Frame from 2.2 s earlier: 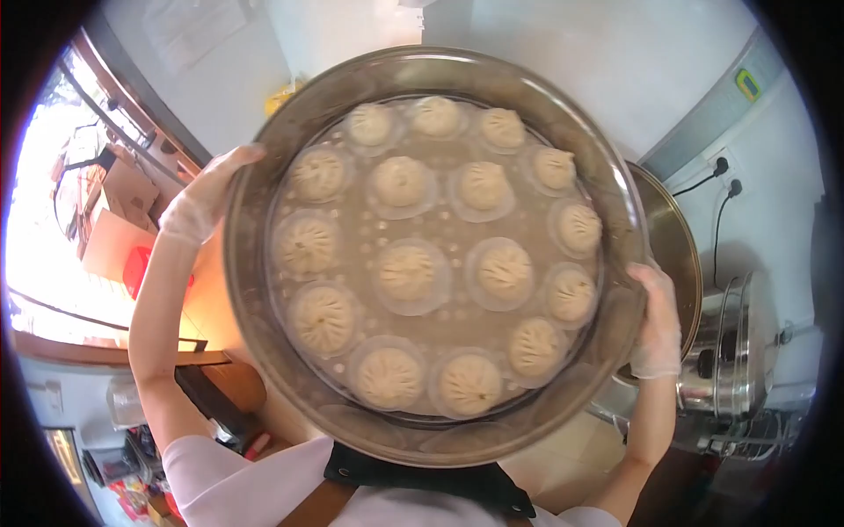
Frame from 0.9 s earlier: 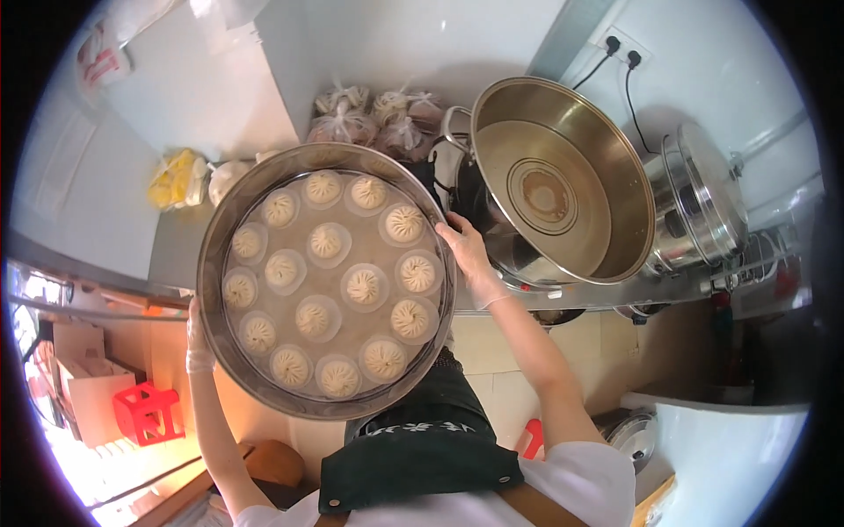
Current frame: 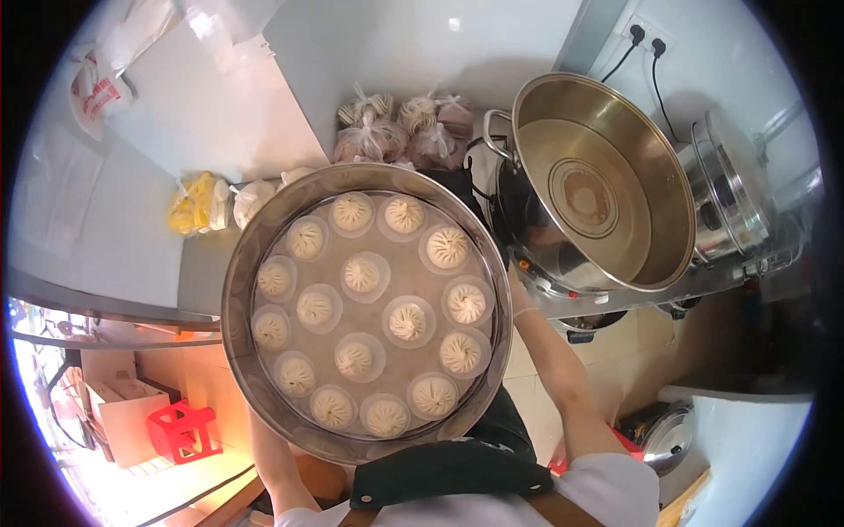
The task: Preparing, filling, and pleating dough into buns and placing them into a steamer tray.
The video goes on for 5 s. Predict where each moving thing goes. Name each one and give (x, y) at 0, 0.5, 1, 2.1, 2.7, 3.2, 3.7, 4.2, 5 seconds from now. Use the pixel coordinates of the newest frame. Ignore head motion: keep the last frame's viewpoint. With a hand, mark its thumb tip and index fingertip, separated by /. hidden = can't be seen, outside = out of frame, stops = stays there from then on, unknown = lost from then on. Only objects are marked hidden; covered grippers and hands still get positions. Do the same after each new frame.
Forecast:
steel steamer tray of buns: (367, 311) (366, 277) (369, 273) (363, 282) (393, 282) (384, 295) (392, 303) (392, 303) (378, 303)
large domed steel lid: (736, 174) (736, 174) (736, 174) (736, 174) (736, 174) (654, 201) (675, 200) (719, 169) (439, 239)
left hand: (219, 404)/(222, 392) (281, 368)/(271, 352) (259, 332)/(257, 315) (248, 275)/(261, 262) (234, 307)/(223, 276) (236, 312)/(231, 277) (187, 345)/(186, 325) (195, 399)/(193, 384) (256, 322)/(259, 309)
right hand: (484, 277)/(479, 276) (492, 222)/(486, 224) (500, 237)/(492, 237) (494, 238)/(489, 233) (514, 254)/(535, 214) (632, 197)/(646, 184) (701, 188)/(716, 192) (766, 194)/(770, 191) (327, 294)/(360, 259)

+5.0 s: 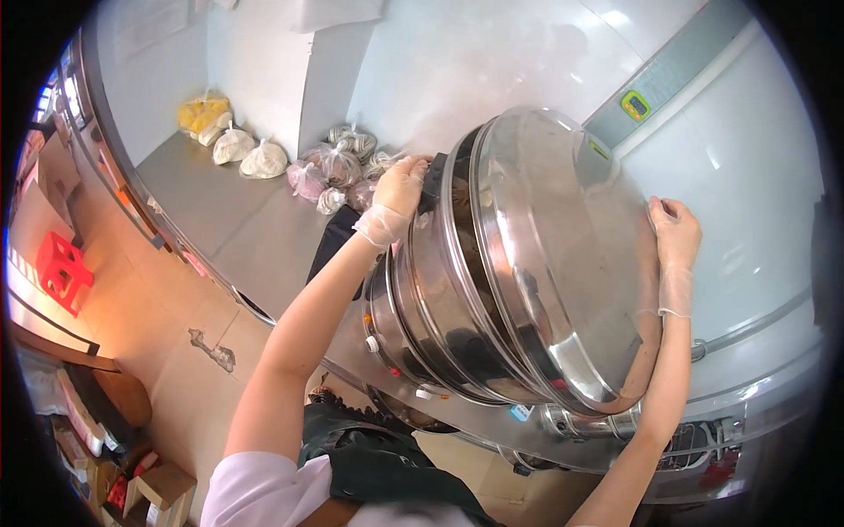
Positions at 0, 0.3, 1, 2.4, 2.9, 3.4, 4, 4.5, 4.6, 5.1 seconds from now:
steel steamer tray of buns: (468, 270) (469, 275) (452, 280) (404, 298) stops
large domed steel lid: (574, 257) (565, 260) (544, 259) (436, 214) stops
smaller steel steamer lid: hidden hidden hidden (628, 344) (634, 355) (639, 365) (646, 346) (653, 340) stops
left hand: (422, 166)/(431, 162) (430, 166)/(439, 163) (424, 163)/(433, 160) (341, 440)/(339, 439) (360, 519)/(357, 513) (355, 516)/(354, 512) (372, 467)/(369, 466) (371, 449)/(368, 450) (373, 446)/(369, 447) (378, 451)/(373, 452)
right hand: (656, 201)/(664, 205) (643, 199)/(652, 204) (630, 192)/(640, 200) (671, 325)/(679, 323) unknown

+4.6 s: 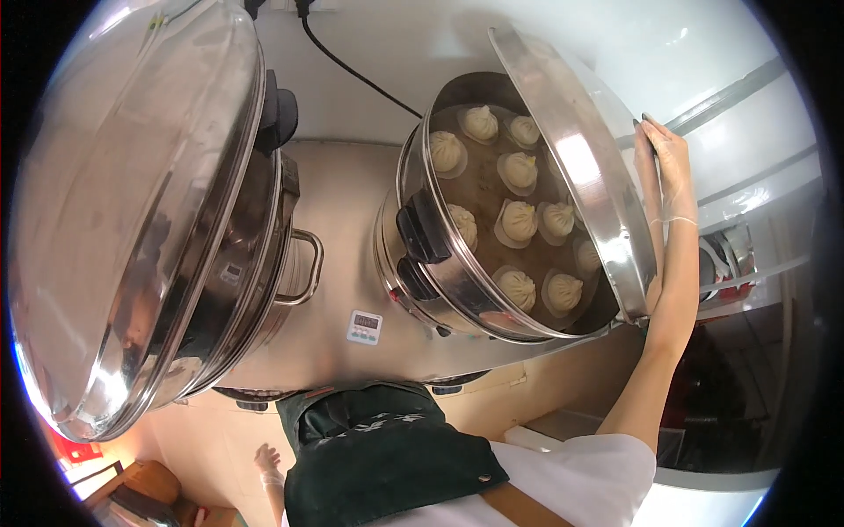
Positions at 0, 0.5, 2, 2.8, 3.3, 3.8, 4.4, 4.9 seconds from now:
smaller steel steamer lid: (580, 171) (585, 173) (553, 277) hidden hidden hidden hidden hidden
left hand: (262, 444)/(265, 442) (275, 444)/(277, 443) (264, 509)/(267, 504) outside outside outside outside outside
right hand: (644, 124)/(643, 118) (648, 128)/(645, 121) (644, 196)/(673, 153) outside outside outside unknown

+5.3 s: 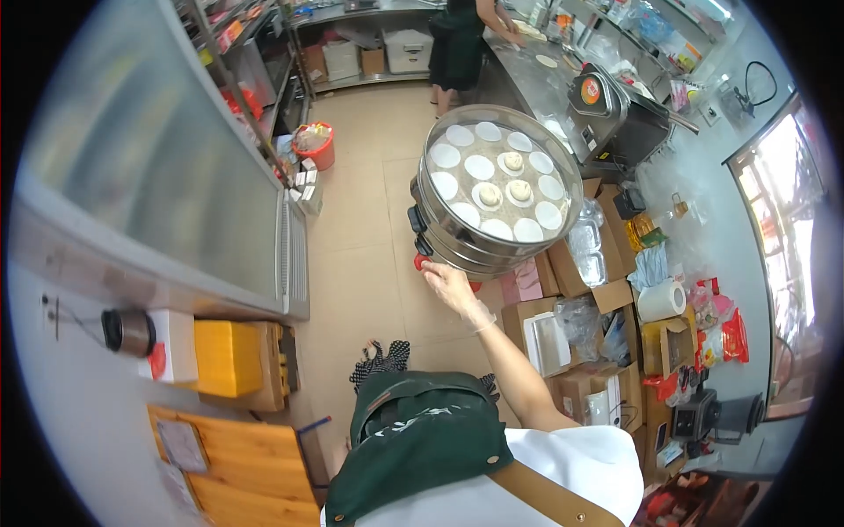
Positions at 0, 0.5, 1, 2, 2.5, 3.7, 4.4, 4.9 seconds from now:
left hand: (330, 426)/(337, 429) (273, 214)/(276, 217) (325, 110)/(326, 111) (503, 33)/(500, 36) (542, 32)/(541, 33) (550, 36)/(553, 36) (564, 40)/(569, 45) (568, 41)/(573, 46)
right hand: (430, 277)/(428, 268) (429, 112)/(426, 115) (432, 39)/(430, 42) (521, 37)/(523, 43) (549, 35)/(553, 40) (557, 37)/(557, 35) (592, 56)/(597, 60) (595, 73)/(599, 72)

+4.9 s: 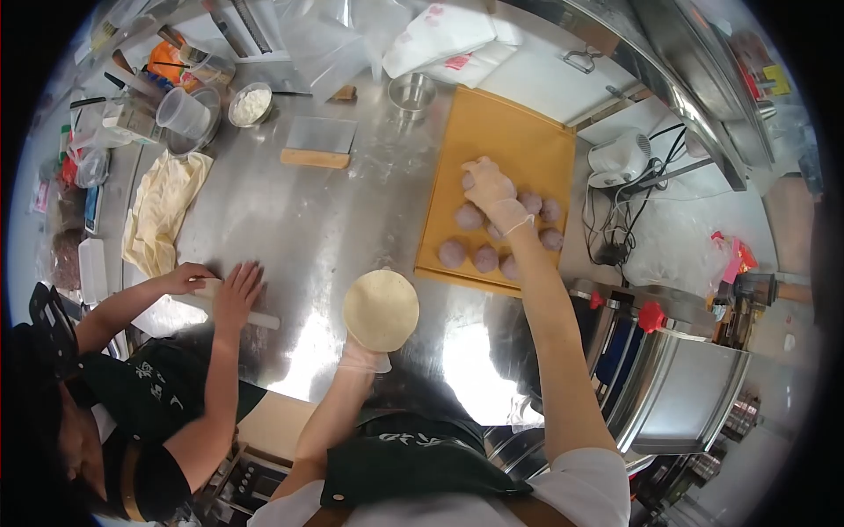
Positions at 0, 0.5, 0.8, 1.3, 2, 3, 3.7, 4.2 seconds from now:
round dough wrapper: (381, 310) (400, 294) (407, 325) (420, 388) (434, 402) (426, 427) (428, 433) (438, 432)
purple filling ball: (471, 180) (423, 297) (415, 343) (430, 429) (444, 448) (442, 468) (445, 471) (455, 469)
left hand: (363, 290)/(387, 274) (378, 296)/(403, 278) (379, 358)/(415, 342) (453, 507)/(450, 480) (459, 525)/(470, 491) outside/(470, 504) outside/(483, 499) (456, 524)/(494, 493)
right hand: (474, 196)/(469, 169) (409, 336)/(411, 290) (401, 427)/(428, 379) outside/(434, 504) (474, 507)/(480, 515) (473, 524)/outside (479, 526)/outside (490, 519)/(497, 524)

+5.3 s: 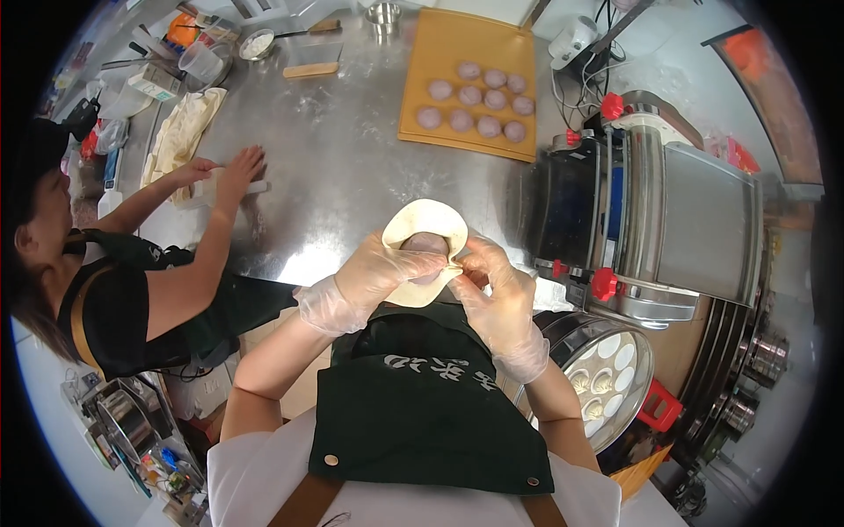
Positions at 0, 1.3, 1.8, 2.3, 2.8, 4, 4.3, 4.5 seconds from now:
round dough wrapper: (423, 250) (420, 267) (423, 258) (405, 249) (394, 262) (403, 258) (412, 264) (417, 264)
purple filling ball: (425, 250) (418, 263) (429, 254) (403, 246) (395, 259) (410, 253) hidden hidden
left hand: (445, 264)/(445, 232) (437, 258)/(450, 240) (430, 269)/(444, 227) (416, 264)/(420, 221) (409, 261)/(428, 230) (410, 255)/(422, 224) (418, 259)/(437, 229) (424, 258)/(441, 230)
right hand: (450, 275)/(464, 234) (441, 286)/(451, 269) (451, 275)/(455, 261) (430, 275)/(440, 249) (422, 280)/(426, 261) (421, 280)/(431, 258) (421, 283)/(432, 267) (429, 276)/(441, 263)

